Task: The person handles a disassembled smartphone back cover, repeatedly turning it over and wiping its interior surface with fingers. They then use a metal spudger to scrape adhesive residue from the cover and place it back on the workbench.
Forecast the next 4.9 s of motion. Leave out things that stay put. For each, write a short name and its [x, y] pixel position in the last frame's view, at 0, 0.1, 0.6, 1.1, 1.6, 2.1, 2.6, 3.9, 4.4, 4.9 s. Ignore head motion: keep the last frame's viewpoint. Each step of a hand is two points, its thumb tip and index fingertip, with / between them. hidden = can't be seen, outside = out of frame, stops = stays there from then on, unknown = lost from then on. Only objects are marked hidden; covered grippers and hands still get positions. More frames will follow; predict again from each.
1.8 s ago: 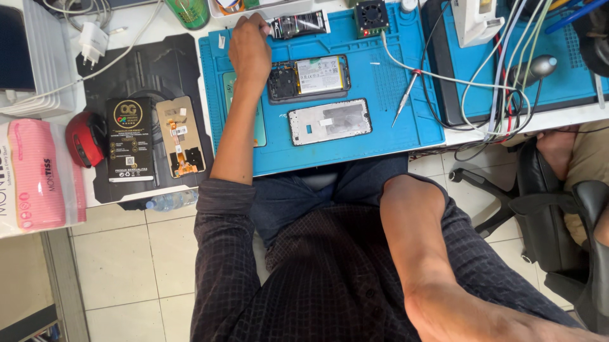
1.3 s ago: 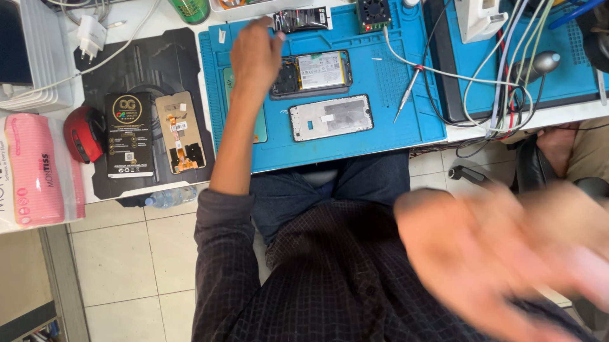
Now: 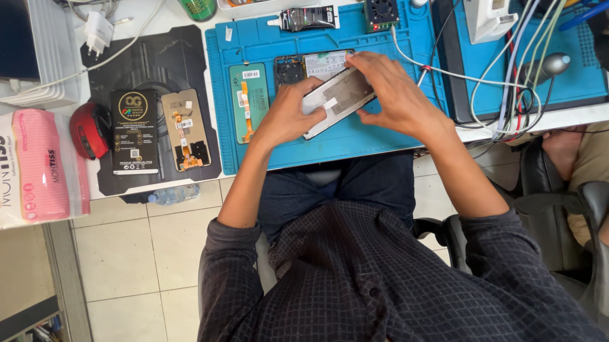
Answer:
silver phone cover frame with black rim: [339, 99] [339, 98] [339, 97] [341, 93] [338, 75] [331, 76] [325, 105] [326, 106] [333, 110] [332, 113]
left hand: [323, 109]/[325, 88] [324, 107]/[326, 88] [326, 94]/[327, 86] [324, 93]/[327, 86] [313, 86]/[323, 82] [321, 103]/[325, 87] [338, 133]/[311, 74] [335, 131]/[310, 81] [325, 136]/[301, 86] [320, 140]/[302, 96]
right hand: [361, 114]/[349, 58] [362, 112]/[349, 56] [364, 109]/[349, 53] [363, 104]/[354, 46] [355, 97]/[376, 55] [328, 123]/[365, 58] [347, 138]/[352, 53] [341, 137]/[346, 62] [348, 139]/[354, 65] [348, 138]/[354, 73]

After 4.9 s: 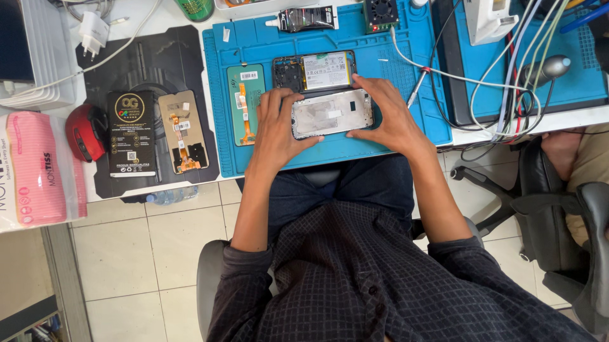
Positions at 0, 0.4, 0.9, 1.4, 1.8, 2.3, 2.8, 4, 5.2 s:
silver phone cover frame with black rim: [331, 113] [333, 115] [333, 115] [333, 114] [331, 115] [331, 118] [298, 68] [286, 64] [336, 78]
left hand: [320, 141]/[301, 97] [334, 145]/[334, 118] [336, 139]/[334, 118] [342, 141]/[339, 116] [313, 142]/[285, 77] [292, 77]/[318, 93] [280, 76]/[319, 62] [262, 86]/[302, 50] [304, 69]/[342, 72]
right hand: [348, 140]/[354, 75] [350, 140]/[358, 72] [349, 141]/[359, 74] [350, 140]/[360, 73] [355, 136]/[364, 70] [363, 136]/[364, 60] [347, 114]/[355, 61] [328, 146]/[326, 106] [343, 168]/[333, 136]

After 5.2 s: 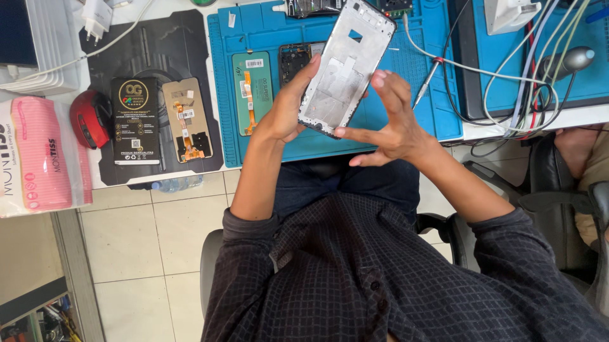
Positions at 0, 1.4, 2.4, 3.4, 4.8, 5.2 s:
silver phone cover frame with black rim: [346, 68] [350, 71] [346, 75] [344, 82] [349, 74] [349, 72]
left hand: [312, 58]/[352, 62] [314, 58]/[342, 64] [311, 61]/[337, 68] [312, 67]/[334, 71] [315, 62]/[342, 59] [316, 61]/[342, 59]
right hand: [350, 163]/[341, 129] [400, 131]/[391, 85] [394, 126]/[389, 80] [391, 121]/[389, 78] [358, 158]/[391, 97] [366, 163]/[385, 98]

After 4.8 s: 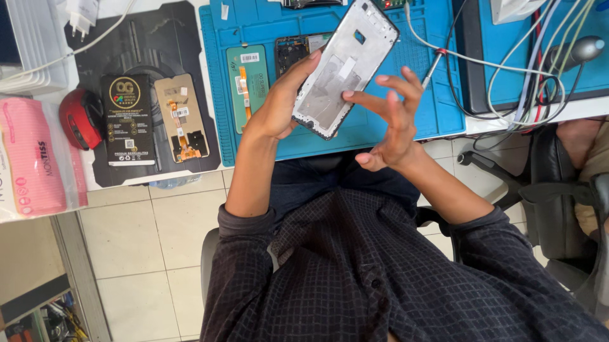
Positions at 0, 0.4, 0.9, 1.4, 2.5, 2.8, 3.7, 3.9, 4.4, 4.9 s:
right hand: [356, 158]/[390, 95] [365, 162]/[384, 95] [350, 153]/[374, 93] [364, 154]/[377, 91] [363, 149]/[375, 88] [376, 138]/[385, 81] [337, 102]/[351, 58] [353, 78]/[363, 47] [354, 97]/[389, 48] [341, 95]/[351, 62]

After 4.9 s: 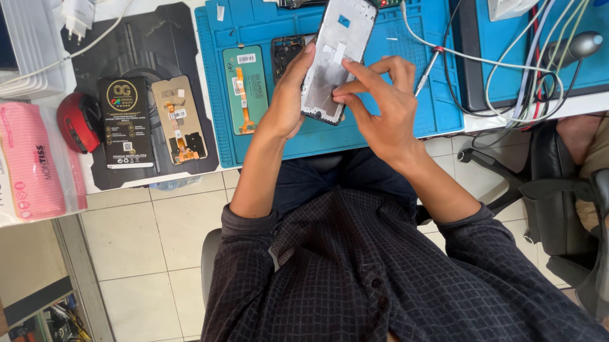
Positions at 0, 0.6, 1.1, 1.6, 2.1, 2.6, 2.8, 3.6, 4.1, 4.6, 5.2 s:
silver phone cover frame with black rim: [338, 58] [333, 58] [340, 61] [341, 62] [339, 61] [343, 61] [344, 62] [324, 89] [320, 93] [323, 111] [313, 79]
left hand: [306, 50]/[331, 39] [301, 50]/[324, 43] [307, 53]/[332, 46] [306, 53]/[330, 47] [306, 54]/[331, 49] [310, 53]/[335, 47] [309, 56]/[333, 47] [287, 67]/[321, 60] [271, 62]/[325, 64] [251, 52]/[338, 70] [257, 97]/[303, 28]
right hand: [338, 94]/[347, 61] [384, 72]/[398, 57] [334, 99]/[363, 45] [351, 78]/[380, 28] [355, 78]/[373, 37] [350, 80]/[354, 51] [407, 45]/[418, 25] [357, 118]/[356, 83] [362, 128]/[357, 88] [353, 140]/[394, 37] [329, 119]/[400, 50]

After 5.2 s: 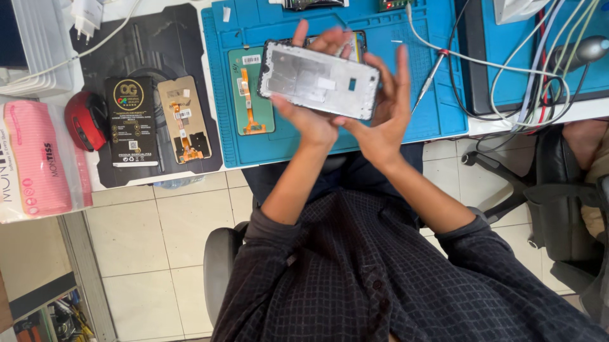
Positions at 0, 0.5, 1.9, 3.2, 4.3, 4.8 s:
silver phone cover frame with black rim: [319, 82] [313, 67] [307, 65] [313, 62] [334, 70] [346, 77]
left hand: [263, 99]/[310, 31] [245, 73]/[310, 28] [235, 62]/[305, 22] [265, 39]/[317, 12] [295, 29]/[362, 34] [319, 30]/[374, 40]
right hand: [334, 122]/[407, 54] [328, 167]/[360, 127] [329, 173]/[347, 132] [361, 146]/[378, 107] [370, 168]/[380, 131] [365, 179]/[365, 140]

